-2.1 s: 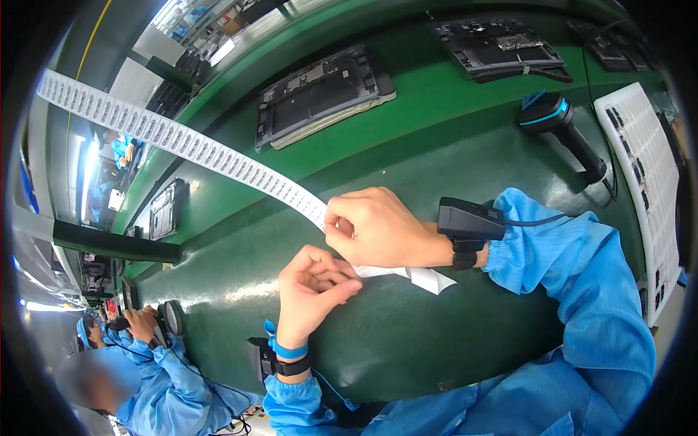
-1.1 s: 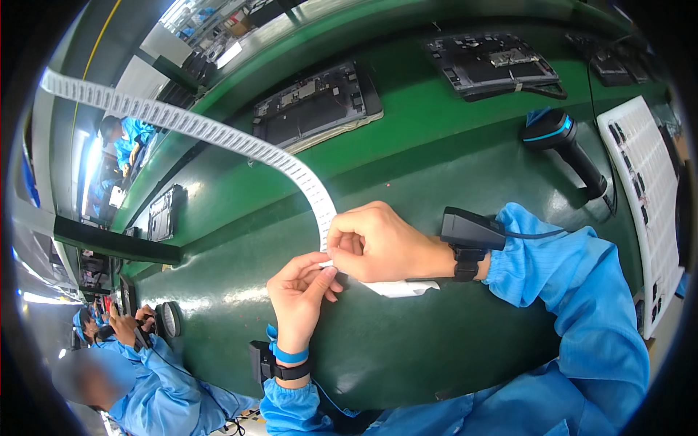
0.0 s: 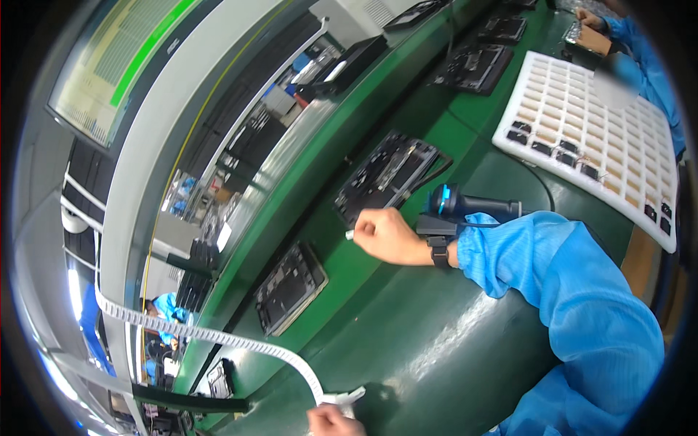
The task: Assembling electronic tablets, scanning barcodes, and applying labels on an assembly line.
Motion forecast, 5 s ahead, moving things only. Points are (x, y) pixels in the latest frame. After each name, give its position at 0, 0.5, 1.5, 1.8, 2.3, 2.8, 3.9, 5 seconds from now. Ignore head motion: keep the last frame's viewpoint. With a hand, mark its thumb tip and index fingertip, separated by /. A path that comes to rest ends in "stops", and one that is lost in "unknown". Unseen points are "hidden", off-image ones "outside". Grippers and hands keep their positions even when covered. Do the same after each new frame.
long white barcode label strip: (213, 336) (244, 322) stops
small white barcode label: (350, 234) (418, 123) (473, 227) (470, 225) (465, 196) (324, 291) (194, 412) (299, 313)
dark gray tablet housing: (384, 178) (383, 189) (402, 278) (404, 274) (402, 270) (235, 261) (164, 393) (236, 288)
black and blue barcode scanner: (464, 205) (464, 205) (464, 205) (464, 205) (464, 205) (464, 205) (500, 121) (404, 313)
black foam pad: (420, 180) (404, 203) (441, 309) (444, 300) (399, 318) stops
narrow circuit board: (401, 177) (398, 176) (417, 264) (422, 263) (404, 265) hidden hidden hidden
left hand: (331, 405)/(335, 408) (366, 247)/(354, 243) (403, 339)/(368, 321) (421, 331)/(393, 303) (389, 333)/(390, 293) (296, 352)/(304, 321) outside/(181, 416) (249, 352)/(273, 343)
right hand: (353, 235)/(362, 236) (413, 141)/(422, 126) (478, 246)/(471, 227) (477, 246)/(468, 226) (471, 211)/(468, 205) (342, 287)/(335, 292) (506, 135)/(512, 127) (436, 318)/(424, 294)

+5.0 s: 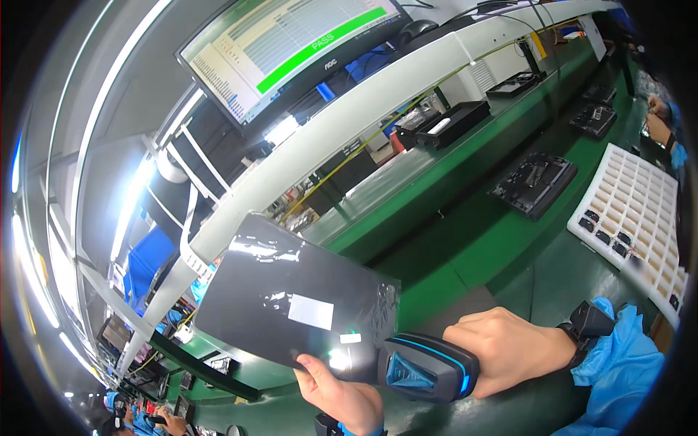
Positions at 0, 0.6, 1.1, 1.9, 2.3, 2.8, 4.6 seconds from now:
small white barcode label: (350, 338) (327, 356) (329, 359) (335, 350) hidden hidden hidden
dark gray tablet housing: (300, 300) (247, 327) (231, 321) (260, 308) (452, 336) (457, 342) (439, 345)
black and blue barcode scanner: (436, 365) (440, 379) (445, 380) (449, 372) (537, 222) (479, 242) (522, 246)
narrow circuit board: hidden hidden hidden hidden (465, 331) (484, 342) (452, 354)
left hand: (292, 355)/(315, 355) (292, 400)/(294, 374) (299, 393)/(303, 392) (307, 384)/(293, 367) (438, 374)/(451, 347) (447, 372)/(447, 350) outside/(364, 435)
right hand: (463, 375)/(462, 351) (449, 394)/(451, 361) (454, 397)/(454, 360) (460, 392)/(454, 355) (505, 287)/(496, 243) (477, 284)/(463, 255) (534, 258)/(543, 247)

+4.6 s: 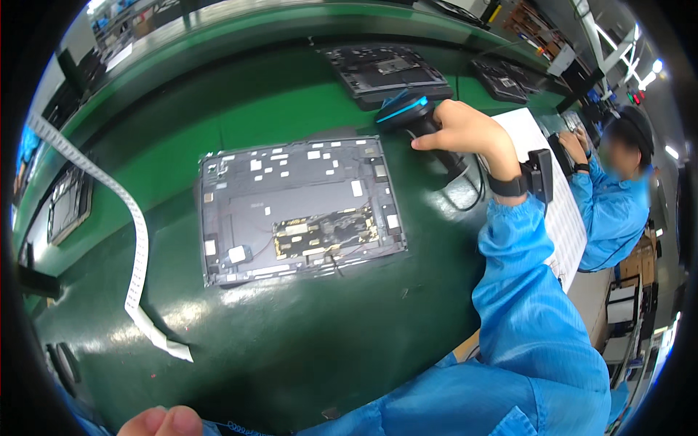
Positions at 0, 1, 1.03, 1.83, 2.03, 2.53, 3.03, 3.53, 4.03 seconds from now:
dark gray tablet housing: (300, 207) (334, 291) (336, 292) (345, 285) stops
black and blue barcode scanner: (414, 118) (429, 122) stops
narrow circuit board: (325, 233) (309, 252) (311, 254) (311, 262) (303, 268) (306, 269) (317, 259) (325, 249) (334, 245)
left hand: outside/(190, 425) (264, 257)/(269, 272) (265, 258)/(269, 273) (278, 302)/(272, 280) (277, 322)/(275, 288) (391, 354)/(402, 313) (306, 282)/(300, 257) (301, 277)/(289, 260) (311, 269)/(299, 254)
right hand: (422, 139)/(433, 135) (328, 205)/(322, 202) (331, 213)/(324, 210) (338, 223)/(329, 223) (331, 230)/(323, 231) (340, 240)/(333, 228) (338, 241)/(334, 228) (380, 245)/(371, 232) (382, 239)/(379, 233)

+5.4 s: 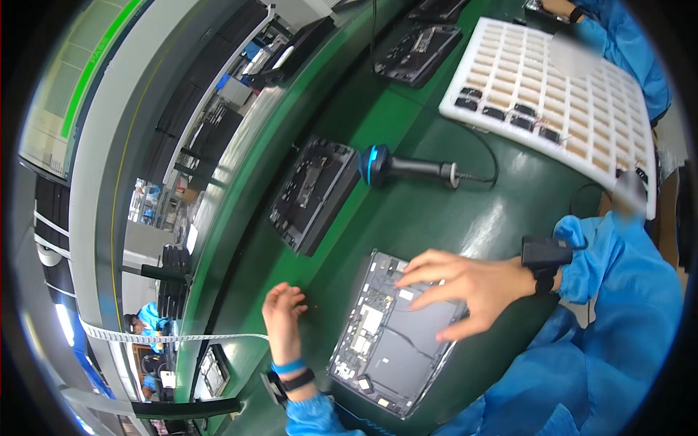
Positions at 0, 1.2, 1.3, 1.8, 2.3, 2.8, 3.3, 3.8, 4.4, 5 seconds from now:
long white barcode label strip: (174, 338) (174, 338) (174, 338) (223, 338) (219, 325) (207, 333) (205, 328) (203, 346) (212, 322) (258, 327)
dark gray tablet housing: (395, 332) (284, 214) (284, 228) (280, 241) (258, 264) stops
dark gray tablet housing: (313, 191) (323, 280) (340, 303) (362, 298) stops
black foam pad: (358, 286) (303, 251) (300, 249) (296, 254) (273, 279) stops
black foam pad: (330, 213) (365, 309) (378, 338) (376, 359) stops
narrow circuit board: (368, 325) hidden hidden (266, 233) (249, 254) (249, 254) (249, 254) (249, 254) hidden hidden
narrow circuit board: (310, 181) (320, 271) (345, 294) (365, 288) stops
crumpled white backing paper piece: hidden hidden hidden (289, 417) (314, 404) (322, 415) (327, 393) (337, 385) (349, 383) hidden
left hand: (289, 289)/(290, 285) (309, 355)/(297, 331) (330, 366)/(317, 343) (281, 383)/(283, 385) (309, 366)/(300, 370) (328, 373)/(309, 374) (332, 365)/(315, 376) (332, 358)/(326, 370) (318, 394)/(311, 392) outside
right hand: (444, 334)/(414, 310) (326, 202)/(312, 184) (321, 209)/(308, 189) (322, 172)/(317, 171) (304, 197)/(301, 200) (317, 369)/(331, 369) (317, 366)/(324, 368) (319, 358)/(329, 361) (311, 357)/(321, 356) (317, 358)/(329, 364)

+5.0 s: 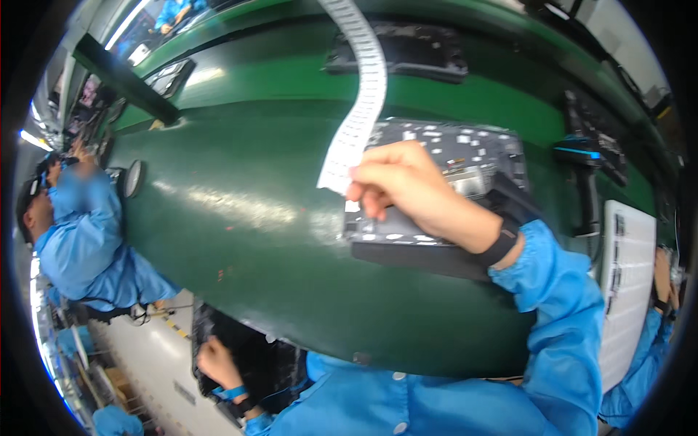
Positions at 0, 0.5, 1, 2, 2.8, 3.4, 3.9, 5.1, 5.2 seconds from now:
long white barcode label strip: (371, 71) (331, 54) (377, 82) (158, 180) (230, 43) stops
small white barcode label: hidden hidden (369, 187) (508, 130) (599, 37) (456, 54) (419, 27) (396, 37) (396, 39)
dark gray tablet housing: (438, 180) (438, 180) (438, 180) (429, 194) (367, 40) outside outside outside outside
black and blue barcode scanner: (581, 163) (581, 163) (581, 163) (581, 163) (581, 163) (581, 163) hidden (549, 174) (527, 175)
narrow circuit board: (469, 180) hidden hidden (438, 188) hidden hidden hidden hidden hidden
left hand: (203, 336)/(213, 348) (371, 181)/(360, 168) (372, 192)/(371, 182) (242, 283)/(239, 298) (387, 128)/(383, 103) (403, 43)/(385, 11) outside (358, 24)/(337, 5) (354, 25)/(346, 17)
right hand: (346, 173)/(346, 192) (382, 168)/(380, 177) (394, 186)/(385, 169) (504, 154)/(511, 138) (637, 99)/(587, 53) (547, 142)/(455, 75) (591, 140)/(592, 133) (525, 224)/(538, 148) (521, 220)/(536, 165)

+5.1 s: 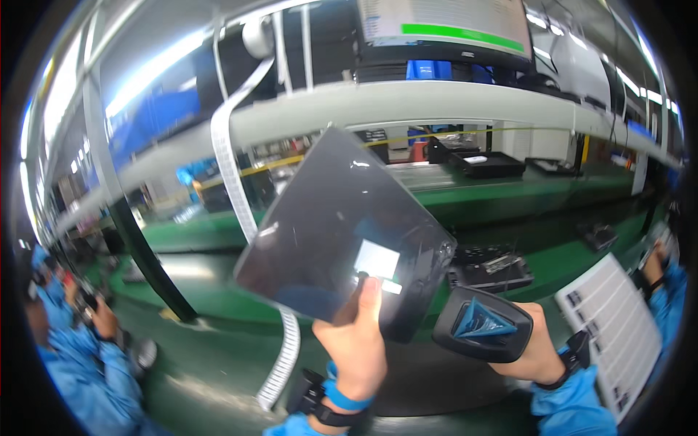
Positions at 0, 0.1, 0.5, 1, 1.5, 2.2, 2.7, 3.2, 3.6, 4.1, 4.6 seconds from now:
small white barcode label: (389, 287) (390, 288) (374, 302) (385, 304) hidden hidden hidden hidden hidden hidden hidden
dark gray tablet housing: (344, 240) (355, 246) (348, 257) (368, 256) (424, 367) (426, 371) (414, 371) (421, 379) (445, 378) (453, 383) (469, 383)
black and blue barcode scanner: (485, 325) (472, 332) (446, 336) (477, 321) (529, 265) (493, 292) (452, 371) (469, 378) (522, 297) (531, 290) (531, 290)
narrow circuit board: hidden hidden hidden hidden (451, 376) (445, 399) (453, 405) (424, 408) (479, 396) (489, 394) (467, 364)
left hand: (369, 283)/(352, 266) (368, 285)/(360, 277) (347, 288)/(338, 279) (374, 295)/(366, 288) (420, 412)/(432, 380) (398, 415)/(429, 406) (355, 345)/(362, 325) (370, 354)/(376, 337) (449, 415)/(452, 400) (464, 424)/(473, 401) (445, 361)/(447, 347)
right hand: (485, 354)/(476, 315) (482, 353)/(479, 323) (464, 354)/(475, 334) (489, 342)/(500, 317) (513, 292)/(515, 264) (495, 320)/(492, 299) (476, 380)/(483, 365) (494, 381)/(488, 368) (531, 313)/(543, 304) (520, 334)/(523, 327) (496, 353)/(490, 342)

